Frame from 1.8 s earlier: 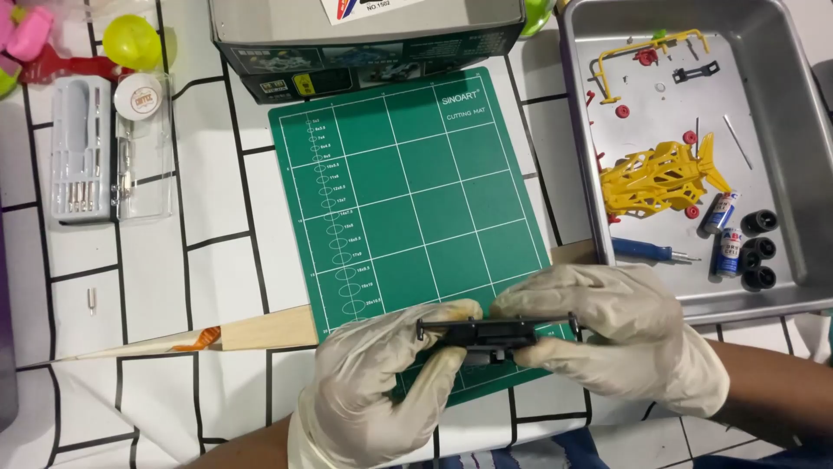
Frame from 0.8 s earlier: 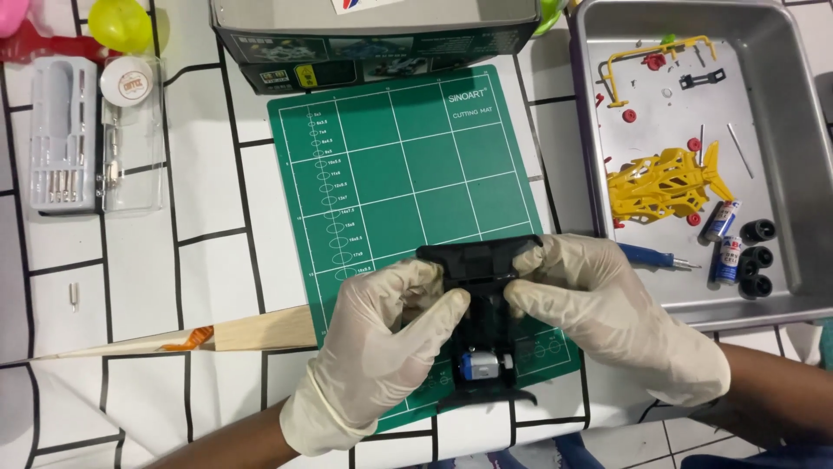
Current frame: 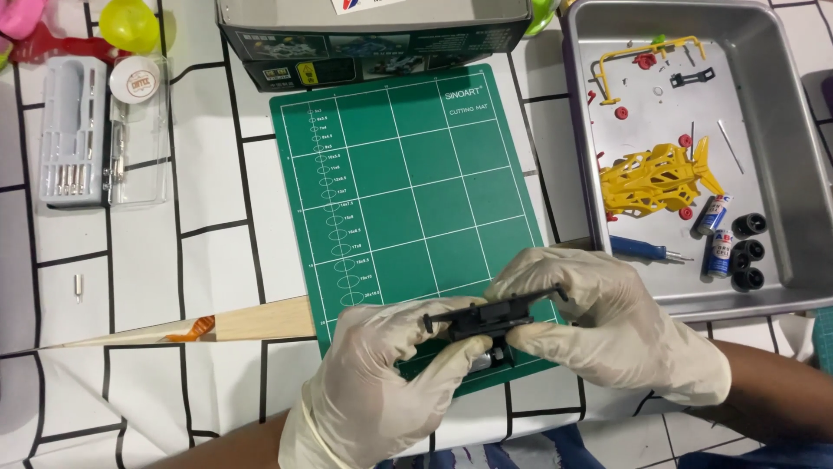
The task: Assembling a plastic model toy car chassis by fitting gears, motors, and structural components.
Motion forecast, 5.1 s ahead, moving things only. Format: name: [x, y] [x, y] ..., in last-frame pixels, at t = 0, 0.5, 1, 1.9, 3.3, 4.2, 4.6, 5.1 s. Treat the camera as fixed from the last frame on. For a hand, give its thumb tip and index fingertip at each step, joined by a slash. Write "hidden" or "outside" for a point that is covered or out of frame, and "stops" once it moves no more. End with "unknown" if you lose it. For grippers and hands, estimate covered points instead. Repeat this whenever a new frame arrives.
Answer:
black toy car chassis with motor: [488, 328] [481, 320] [465, 328] [453, 346] [476, 329] [492, 354] [493, 339] [510, 364]
left hand: [485, 342]/[488, 308] [474, 311]/[487, 314] [444, 279]/[435, 309] [429, 268]/[436, 290] [469, 338]/[476, 308] [467, 376]/[473, 328] [460, 366]/[475, 310] [483, 391]/[486, 346]
right hand: [514, 335]/[510, 317] [504, 293]/[513, 305] [497, 280]/[492, 290] [506, 280]/[470, 264] [523, 319]/[496, 286] [527, 350]/[522, 331] [523, 332]/[519, 295] [562, 360]/[525, 317]

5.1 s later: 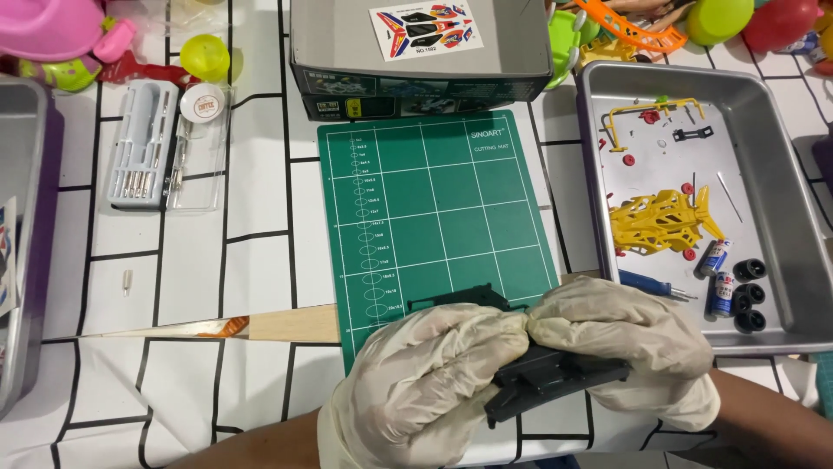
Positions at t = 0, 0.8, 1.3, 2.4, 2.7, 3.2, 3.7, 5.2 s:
black toy car chassis with motor: [527, 365] [472, 339] [474, 336] [462, 350] [459, 352] [489, 335] [506, 341] [487, 309]
left hand: [505, 381]/[512, 335] [461, 286]/[462, 282] [465, 293]/[470, 276] [464, 290]/[457, 302] [467, 295]/[470, 298] [484, 324]/[495, 314] [498, 341]/[506, 322] [473, 298]/[470, 283]
right hand: [572, 370]/[539, 328] [508, 311]/[487, 274] [507, 296]/[499, 279] [515, 311]/[486, 298] [545, 302]/[537, 293] [519, 344]/[509, 310] [529, 345]/[557, 305] [515, 284]/[535, 293]

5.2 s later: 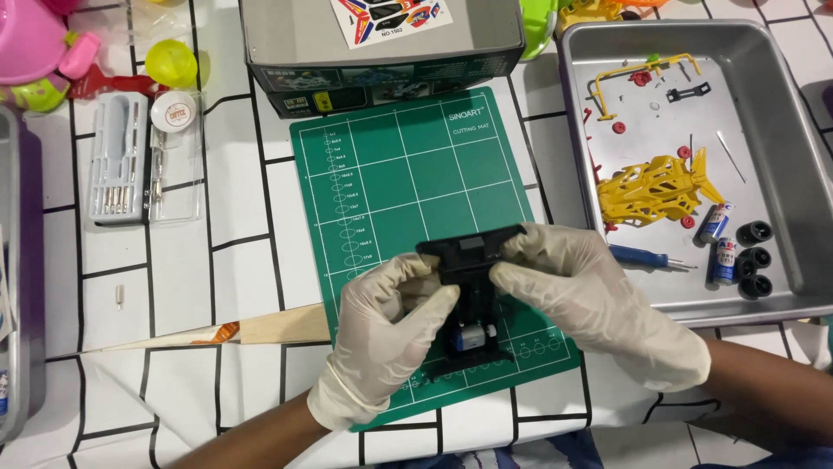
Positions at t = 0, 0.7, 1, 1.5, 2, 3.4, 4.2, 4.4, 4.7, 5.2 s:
black toy car chassis with motor: [471, 300] [466, 307] [465, 309] [463, 308] [464, 310] [469, 325] [474, 324] [471, 324] [475, 330] [469, 326]
left hand: [455, 289]/[453, 274] [455, 284]/[444, 265] [457, 288]/[449, 258] [454, 286]/[447, 257] [449, 279]/[453, 264] [458, 289]/[450, 274] [457, 295]/[448, 274] [456, 293]/[449, 272] [460, 298]/[450, 275] [453, 298]/[444, 276]
right hand: [499, 272]/[519, 280] [484, 276]/[473, 238] [491, 272]/[479, 241] [496, 263]/[485, 242] [487, 269]/[475, 247] [480, 280]/[471, 258] [482, 275]/[472, 255] [483, 275]/[475, 255] [478, 283]/[468, 258] [481, 287]/[469, 262]

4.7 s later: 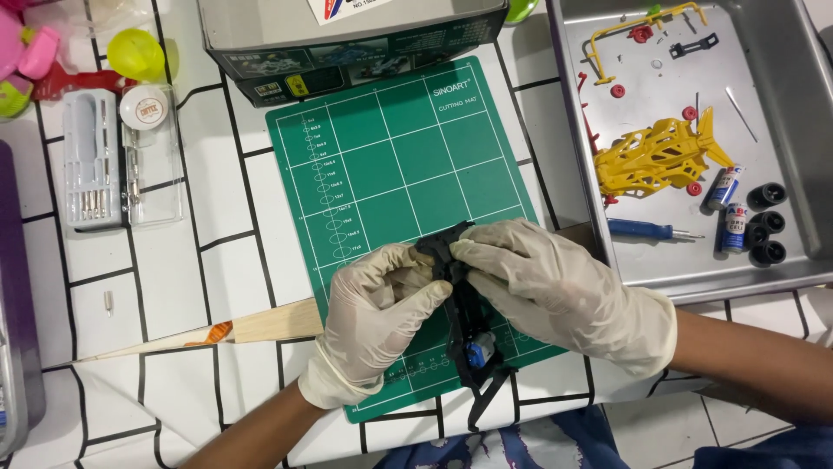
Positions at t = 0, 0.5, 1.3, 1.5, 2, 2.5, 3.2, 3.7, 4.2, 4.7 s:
black toy car chassis with motor: [469, 318] [461, 315] [445, 299] [441, 301] [481, 318] [482, 312] [537, 438] [562, 453] [578, 459] [548, 455]
left hand: [449, 286]/[439, 263] [442, 287]/[434, 264] [423, 276]/[406, 273] [417, 287]/[406, 268] [449, 332]/[443, 291] [465, 306]/[460, 310] [467, 380]/[479, 364] [509, 399]/[512, 427] outside/[557, 461] [524, 418]/[513, 416]
right hand: [471, 268]/[459, 243] [472, 273]/[455, 249] [554, 244]/[557, 230] [498, 288]/[484, 229] [503, 314]/[537, 278] [505, 286]/[507, 280] [533, 353]/[535, 353] [560, 360]/[548, 356] [566, 361]/[557, 351] [631, 436]/[634, 427]

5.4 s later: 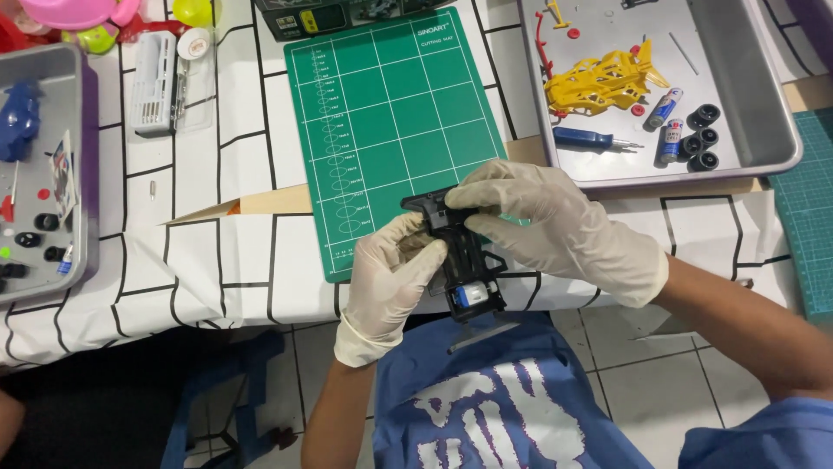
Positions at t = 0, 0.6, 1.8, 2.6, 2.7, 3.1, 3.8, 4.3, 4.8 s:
black toy car chassis with motor: [462, 264] [451, 298] [453, 325] [465, 338] [470, 344] [453, 336] [461, 352] [466, 361] [474, 388]
left hand: [451, 244]/[447, 227] [433, 276]/[440, 247] [438, 302]/[440, 303] [454, 319]/[455, 310] [453, 330]/[442, 334] [429, 312]/[413, 350] [450, 331]/[460, 316] [468, 354]/[466, 338] [475, 401]/[471, 363]
right hand: [469, 215]/[446, 198] [467, 263]/[452, 238] [466, 309]/[473, 287] [474, 288]/[473, 275] [481, 293]/[475, 289] [491, 318]/[471, 287] [486, 318]/[488, 294] [479, 324]/[480, 309] [555, 408]/[513, 366]

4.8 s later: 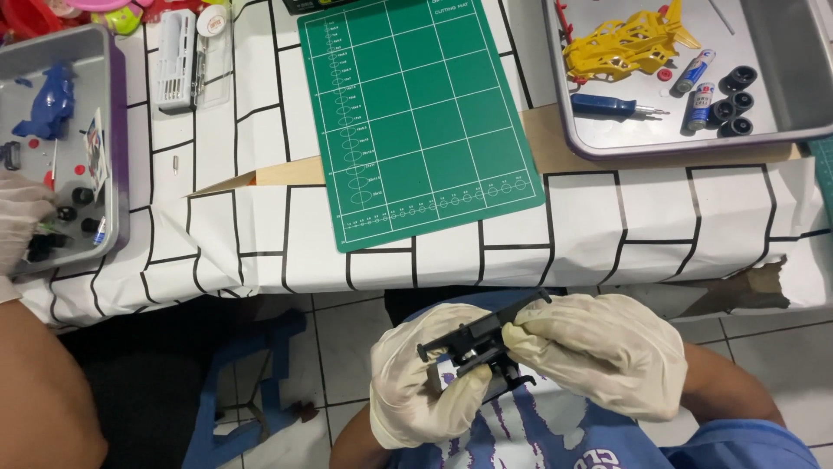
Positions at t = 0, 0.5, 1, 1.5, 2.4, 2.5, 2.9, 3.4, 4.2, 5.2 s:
black toy car chassis with motor: [484, 352] [488, 360] [492, 369] [490, 340] [503, 345] [506, 344] [509, 342] [510, 320] [488, 318] [501, 345]
left hand: [483, 359]/[480, 323] [486, 365]/[472, 334] [487, 371]/[486, 342] [473, 341]/[483, 311] [480, 344]/[483, 322] [487, 349]/[488, 323] [491, 354]/[490, 317] [492, 333]/[492, 303] [468, 299]/[477, 261] [476, 304]/[469, 282]
right hand: [567, 377]/[526, 335] [533, 374]/[531, 338] [533, 367]/[537, 345] [523, 338]/[551, 319] [523, 354]/[519, 322] [528, 351]/[527, 322] [532, 339]/[526, 311] [532, 316]/[532, 299] [503, 278]/[494, 251] [502, 294]/[498, 288]

